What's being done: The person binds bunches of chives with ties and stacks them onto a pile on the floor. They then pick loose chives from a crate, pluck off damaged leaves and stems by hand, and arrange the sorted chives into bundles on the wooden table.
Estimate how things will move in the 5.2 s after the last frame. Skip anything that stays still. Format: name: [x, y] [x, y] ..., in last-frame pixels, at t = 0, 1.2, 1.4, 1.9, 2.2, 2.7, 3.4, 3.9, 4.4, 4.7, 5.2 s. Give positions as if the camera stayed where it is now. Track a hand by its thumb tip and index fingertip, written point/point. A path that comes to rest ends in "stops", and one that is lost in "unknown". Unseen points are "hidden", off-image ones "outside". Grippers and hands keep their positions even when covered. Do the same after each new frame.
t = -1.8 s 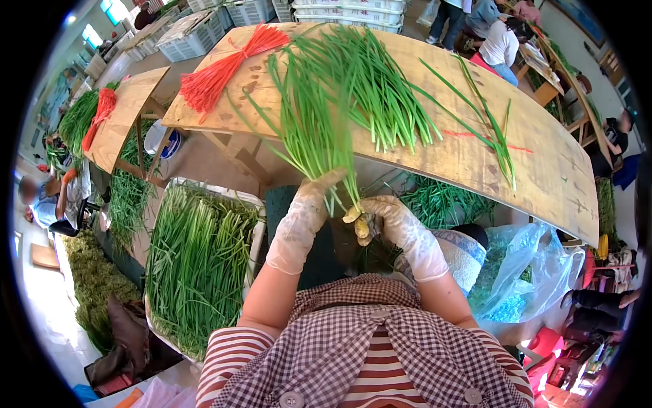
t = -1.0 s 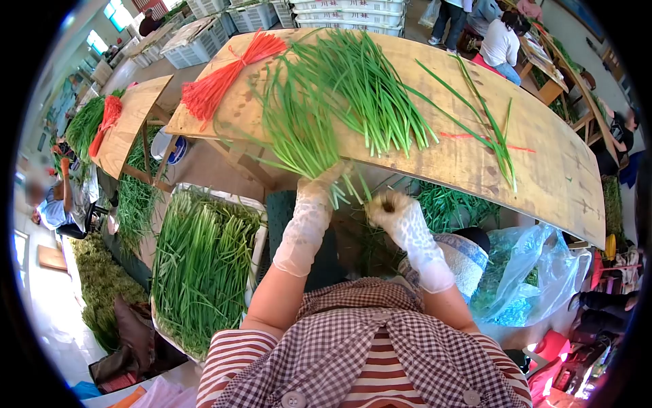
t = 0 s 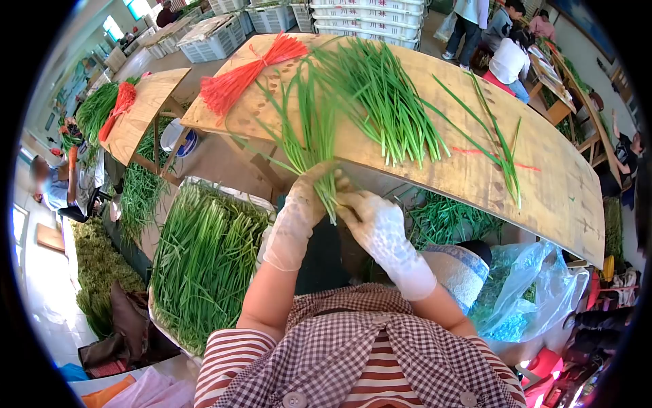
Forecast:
bunch of green chives: [312, 141] [335, 139] [345, 141] [343, 142] [351, 146] [352, 150] [308, 135] [334, 149] [341, 150] [325, 142] [337, 149]
left hand: [327, 164]/[336, 163] [357, 169]/[361, 164] [368, 175]/[371, 168] [365, 181]/[358, 168] [373, 178]/[372, 173] [376, 184]/[374, 177] [320, 161]/[330, 161] [354, 177]/[358, 174] [370, 183]/[365, 178] [357, 171]/[357, 165] [366, 185]/[362, 180]
right hand: [348, 205]/[350, 195] [386, 188]/[380, 187] [385, 191]/[380, 189] [487, 167]/[478, 162] [402, 215]/[400, 205] [382, 203]/[382, 199] [434, 232]/[437, 232] [383, 200]/[375, 200] [378, 202]/[381, 197] [393, 235]/[396, 233] [376, 198]/[378, 195]

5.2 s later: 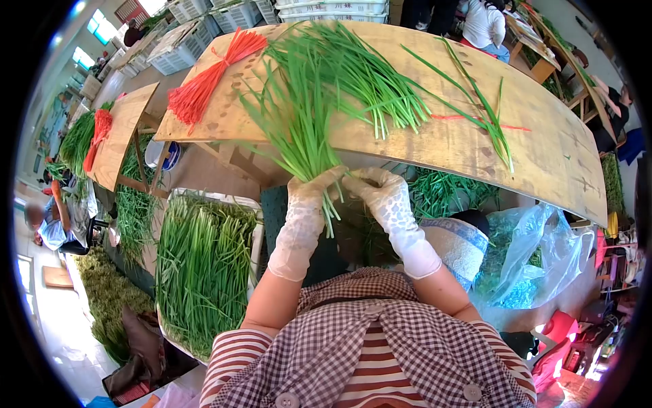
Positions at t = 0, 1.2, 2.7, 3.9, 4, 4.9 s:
bunch of green chives: [303, 138] [299, 124] [275, 117] [293, 131] [292, 132] [257, 39]
left hand: [339, 170]/[335, 166] [329, 140]/[339, 137] [308, 140]/[331, 132] [327, 179]/[323, 178] [323, 179]/[317, 175] [342, 192]/[338, 181]
right hand: [352, 182]/[354, 179] [349, 154]/[355, 143] [320, 142]/[328, 130] [340, 181]/[342, 149] [337, 182]/[340, 149] [334, 60]/[314, 78]

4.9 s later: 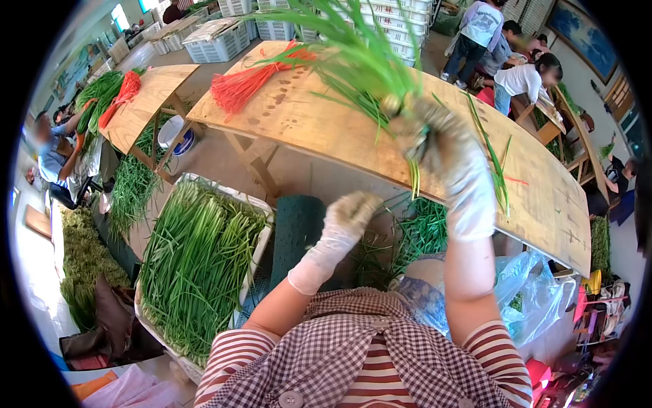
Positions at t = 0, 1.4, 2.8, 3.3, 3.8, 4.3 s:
bunch of green chives: [367, 61] [345, 169] [328, 140] [334, 140] [337, 141] [299, 68]
left hand: [370, 206]/[367, 196] [350, 215]/[367, 196] [359, 169]/[359, 169] [371, 175]/[363, 174] [373, 187]/[364, 181] [325, 96]/[332, 95]
right hand: [420, 98]/[398, 105] [375, 201]/[383, 172] [396, 224]/[404, 220] [397, 193]/[388, 194] [388, 196]/[382, 195] [392, 222]/[394, 216]

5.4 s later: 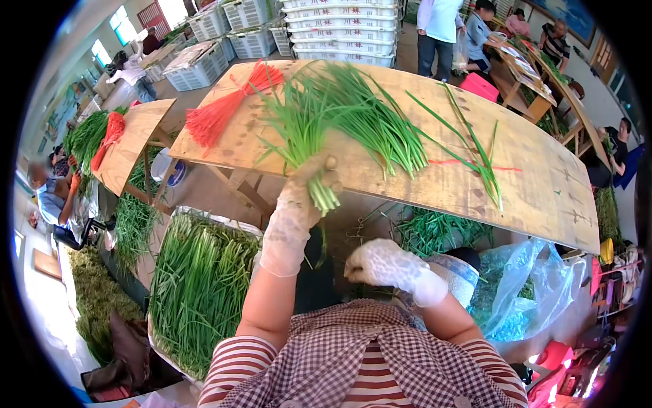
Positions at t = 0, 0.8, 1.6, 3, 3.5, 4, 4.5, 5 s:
bunch of green chives: [303, 138] [318, 162] [303, 151] [307, 131] [312, 155] [303, 148] [280, 147] [305, 149]
left hand: [320, 157]/[326, 155] [363, 198]/[354, 191] [326, 162]/[334, 170] [373, 167]/[357, 161] [372, 191]/[362, 186] [355, 170]/[341, 167] [311, 164]/[318, 161] [328, 167]/[333, 168]
right hand: [359, 253]/[358, 243] [377, 220]/[372, 221] [393, 180]/[406, 179] [386, 223]/[390, 211] [385, 213]/[386, 208] [374, 204]/[374, 195] [364, 236]/[365, 238] [377, 215]/[388, 214]

